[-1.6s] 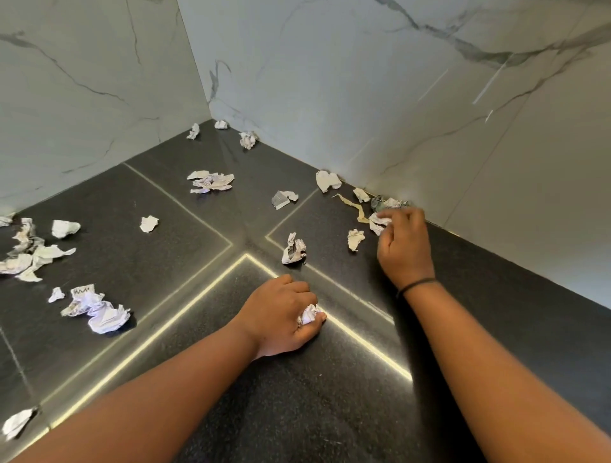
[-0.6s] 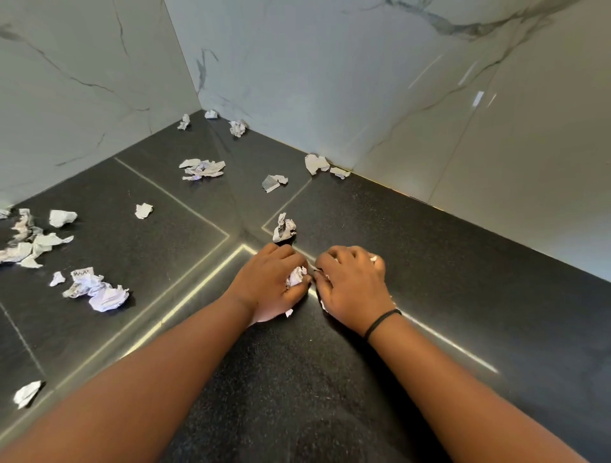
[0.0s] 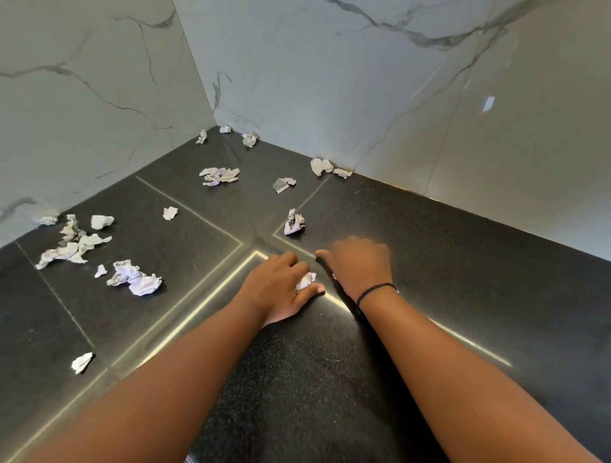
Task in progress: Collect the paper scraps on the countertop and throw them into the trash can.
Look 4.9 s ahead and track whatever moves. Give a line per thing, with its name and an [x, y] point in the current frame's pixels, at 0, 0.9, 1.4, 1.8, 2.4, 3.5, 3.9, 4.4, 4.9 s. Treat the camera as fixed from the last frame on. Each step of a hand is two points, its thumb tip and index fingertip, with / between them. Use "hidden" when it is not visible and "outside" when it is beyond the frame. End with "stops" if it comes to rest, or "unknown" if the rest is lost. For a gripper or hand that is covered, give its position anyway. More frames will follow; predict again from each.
handful of crumpled paper scraps: [305, 282] [211, 458] outside outside hidden hidden hidden hidden hidden
handful of torn paper scraps: [336, 278] [282, 428] outside outside hidden hidden hidden hidden hidden
bunch of white and purple paper scraps: [135, 278] [135, 278] [135, 278] [135, 278] [135, 278] [135, 278] [135, 278] [108, 240] [106, 232]
bunch of white and grey paper scraps: [323, 167] [323, 167] [323, 167] [323, 167] [323, 167] [323, 167] [323, 167] [318, 175] [282, 176]
left hand: [322, 286]/[298, 279] [219, 456]/outside outside outside outside [92, 426]/[55, 368] [150, 297]/[80, 280] [145, 231]/[72, 225] [103, 203]/[39, 194]
right hand: [320, 249]/[339, 258] [288, 380]/[300, 429] outside outside outside [214, 408]/[291, 340] [241, 275]/[306, 234] [281, 185]/[318, 160] [257, 187]/[265, 158]

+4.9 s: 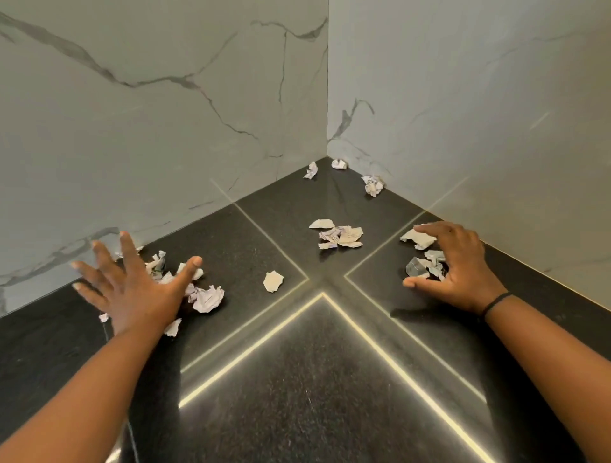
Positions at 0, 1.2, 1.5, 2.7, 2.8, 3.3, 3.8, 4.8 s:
bunch of white and purple paper scraps: [191, 291] [256, 290] [274, 302] [202, 320] [196, 314] [218, 324] [213, 254] [250, 255]
bunch of white and grey paper scraps: [425, 254] [306, 278] [294, 286] [310, 282] [310, 283] [264, 286] [381, 195] [314, 163]
crumpled paper ball: [372, 185] [372, 185] [372, 185] [372, 185] [372, 185] [372, 185] [364, 183] [359, 216]
left hand: [198, 261]/[126, 232] [270, 293]/[278, 261] [270, 284]/[274, 283] [208, 319]/[198, 322] [210, 321]/[199, 323] [234, 338]/[225, 295] [227, 246]/[174, 220] [259, 259]/[248, 258]
right hand: [406, 279]/[413, 229] [285, 258]/[283, 261] [280, 292]/[280, 280] [285, 263]/[314, 287] [281, 267]/[314, 289] [240, 284]/[250, 283] [355, 189]/[378, 200] [303, 165]/[310, 166]

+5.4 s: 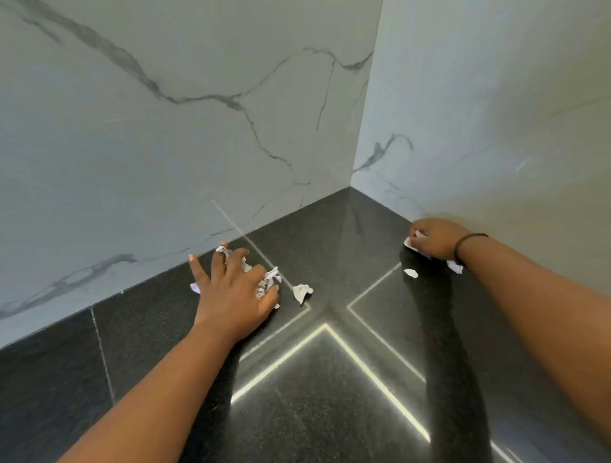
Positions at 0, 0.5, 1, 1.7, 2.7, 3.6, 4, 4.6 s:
bunch of white and purple paper scraps: [264, 280] [257, 284] [285, 288] [351, 306] [338, 416] outside hidden outside
bunch of white and grey paper scraps: [417, 241] [432, 268] [405, 263] [396, 293] [372, 368] outside hidden outside
left hand: [276, 284]/[262, 284] [272, 272]/[206, 225] [307, 312]/[288, 243] [348, 320]/[348, 311] [346, 412]/[329, 406] outside unknown
right hand: [408, 241]/[416, 245] [413, 290]/[418, 250] [389, 260]/[394, 261] [385, 282]/[398, 302] [364, 352]/[376, 364] outside unknown

